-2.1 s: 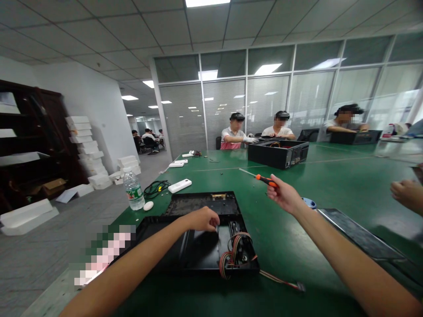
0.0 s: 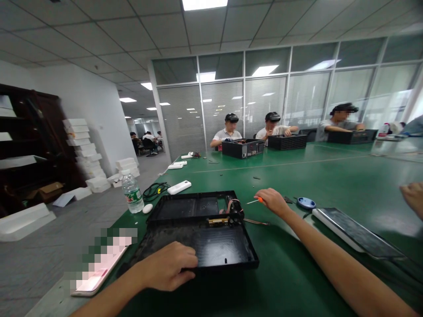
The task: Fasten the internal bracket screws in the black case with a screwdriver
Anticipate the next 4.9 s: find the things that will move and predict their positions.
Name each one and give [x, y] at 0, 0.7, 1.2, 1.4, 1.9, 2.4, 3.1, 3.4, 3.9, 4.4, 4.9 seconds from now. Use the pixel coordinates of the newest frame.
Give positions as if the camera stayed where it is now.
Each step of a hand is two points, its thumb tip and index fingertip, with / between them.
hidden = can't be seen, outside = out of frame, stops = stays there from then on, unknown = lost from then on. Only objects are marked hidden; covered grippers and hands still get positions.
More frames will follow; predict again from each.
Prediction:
orange-handled screwdriver: [259, 200] [236, 215] [241, 208] [244, 212] [247, 210] [246, 211] [246, 210] [246, 208] [249, 187] [258, 209] [249, 213]
flat black case panel with brass bracket: [195, 245] [193, 258] stops
left hand: [193, 278]/[186, 278] [189, 226]/[193, 220] [223, 237]/[222, 232] [231, 239]/[227, 238] [233, 239]/[230, 240] [239, 236]/[235, 236] [241, 236]/[239, 237] [240, 238]/[238, 238] [239, 238]/[239, 239] [237, 237]/[239, 231] [238, 237]/[240, 231]
right hand: [255, 200]/[255, 201] [235, 217]/[236, 219] [237, 212]/[240, 216] [241, 213]/[246, 217] [242, 212]/[247, 217] [243, 213]/[248, 218] [245, 212]/[246, 214] [246, 212]/[245, 210] [254, 194]/[252, 192] [259, 193]/[259, 195] [247, 206]/[249, 205]

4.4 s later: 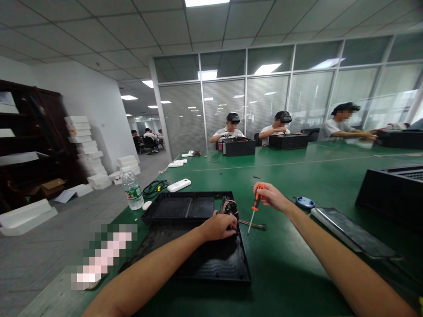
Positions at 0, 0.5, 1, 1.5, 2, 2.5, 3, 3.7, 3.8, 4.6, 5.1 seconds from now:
orange-handled screwdriver: [255, 207] [246, 211] [246, 209] [246, 212] [244, 210] [245, 211] [245, 212] [245, 212] [250, 211] [272, 252] [279, 235]
left hand: [234, 234]/[236, 228] [234, 234]/[237, 228] [236, 234]/[240, 225] [236, 235]/[240, 225] [236, 235]/[240, 225] [235, 234]/[239, 227] [234, 235]/[239, 226] [234, 236]/[240, 223] [234, 234]/[239, 222] [191, 218]/[192, 220] [193, 217]/[198, 213]
right hand: [256, 191]/[257, 193] [245, 204]/[246, 203] [244, 202]/[247, 202] [245, 202]/[247, 206] [245, 203]/[244, 202] [246, 205]/[245, 205] [247, 202]/[245, 204] [243, 204]/[247, 206] [250, 199]/[253, 203] [237, 300]/[247, 288] [244, 270]/[253, 263]

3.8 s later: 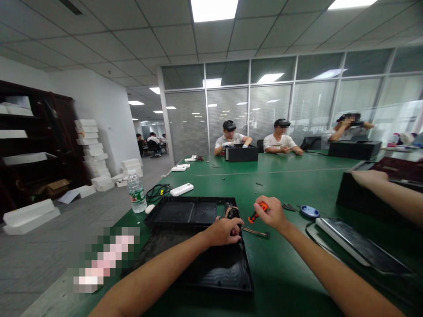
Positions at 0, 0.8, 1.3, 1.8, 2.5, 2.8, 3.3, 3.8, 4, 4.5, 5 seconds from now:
orange-handled screwdriver: [254, 217] [276, 258] [283, 242] [268, 215] [259, 208] [255, 205] [249, 201] [255, 203] [256, 220] [256, 225] [256, 224]
black case panel with colored wires: [192, 212] [193, 212] [195, 205] [194, 234] [194, 255] [190, 251] stops
flat black case panel with brass bracket: [192, 261] [191, 259] [199, 252] [207, 203] [206, 209] [207, 209] [203, 208] stops
left hand: [238, 239]/[244, 227] [196, 221]/[197, 223] [198, 221]/[203, 216] [193, 269]/[194, 264] [188, 238]/[191, 225] [178, 224]/[183, 222] [201, 240]/[205, 235] [210, 236]/[209, 237] [219, 228]/[219, 229] [233, 229]/[235, 225] [235, 230]/[237, 229]
right hand: [255, 205]/[257, 208] [242, 305]/[252, 293] [248, 275]/[258, 269] [240, 219]/[238, 211] [241, 223]/[238, 222] [239, 221]/[238, 221] [248, 205]/[244, 201] [251, 199]/[247, 194] [253, 199]/[247, 201] [250, 203]/[247, 210] [252, 200]/[249, 207]

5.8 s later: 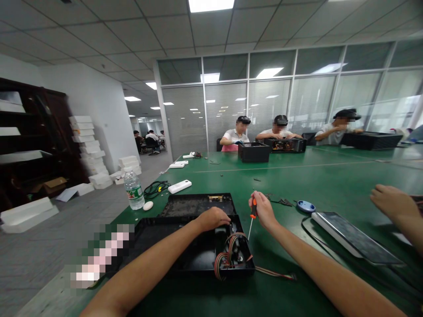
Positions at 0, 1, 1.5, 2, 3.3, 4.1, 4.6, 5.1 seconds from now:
orange-handled screwdriver: [253, 214] [253, 219] [256, 210] [255, 212] [254, 215] [255, 213] [255, 213] [254, 204]
right hand: [255, 192]/[252, 198] [250, 197]/[248, 201] [262, 190]/[259, 195] [258, 192]/[257, 197] [256, 194]/[254, 199] [258, 192]/[257, 197] [258, 192]/[257, 198] [265, 189]/[263, 191]

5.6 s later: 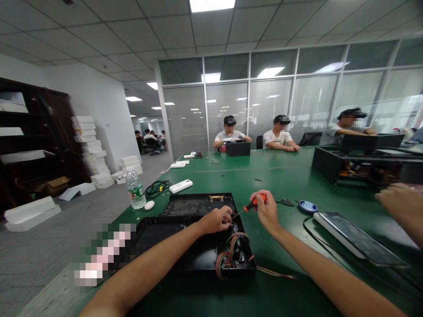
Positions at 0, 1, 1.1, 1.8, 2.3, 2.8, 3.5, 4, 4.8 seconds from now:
orange-handled screwdriver: [248, 207] [244, 210] [244, 210] [244, 211] [240, 210] [241, 209] [241, 210] [239, 213] [234, 207]
left hand: [228, 227]/[233, 217] [228, 227]/[235, 220] [228, 227]/[234, 224] [229, 226]/[234, 226] stops
right hand: [256, 197]/[255, 198] [248, 203]/[246, 204] [247, 203]/[246, 203] [248, 202]/[247, 203] [246, 205]/[243, 204] [244, 203]/[245, 204] [243, 205]/[244, 205] [239, 211]/[247, 209] [227, 206]/[236, 201]

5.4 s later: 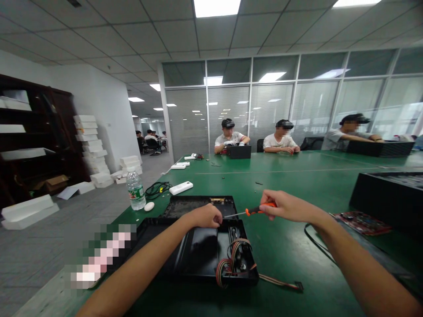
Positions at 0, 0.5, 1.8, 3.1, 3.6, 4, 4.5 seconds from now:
orange-handled screwdriver: [251, 211] [236, 275] hidden [238, 225] [240, 226] [246, 221] [248, 220]
black case panel with colored wires: [186, 253] [190, 250] hidden [195, 213] stops
flat black case panel with brass bracket: [200, 205] [203, 208] [192, 220] [197, 263] stops
left hand: [217, 226]/[221, 226] [202, 218]/[202, 219] [189, 241]/[183, 244] [195, 231]/[200, 222] [224, 241]/[225, 243] [232, 239]/[234, 243] [237, 240]/[237, 241]
right hand: [262, 210]/[265, 211] [242, 276]/[240, 267] [231, 224]/[230, 223] [240, 226]/[239, 227] [239, 225]/[239, 226] [244, 220]/[244, 223] [246, 219]/[248, 223]

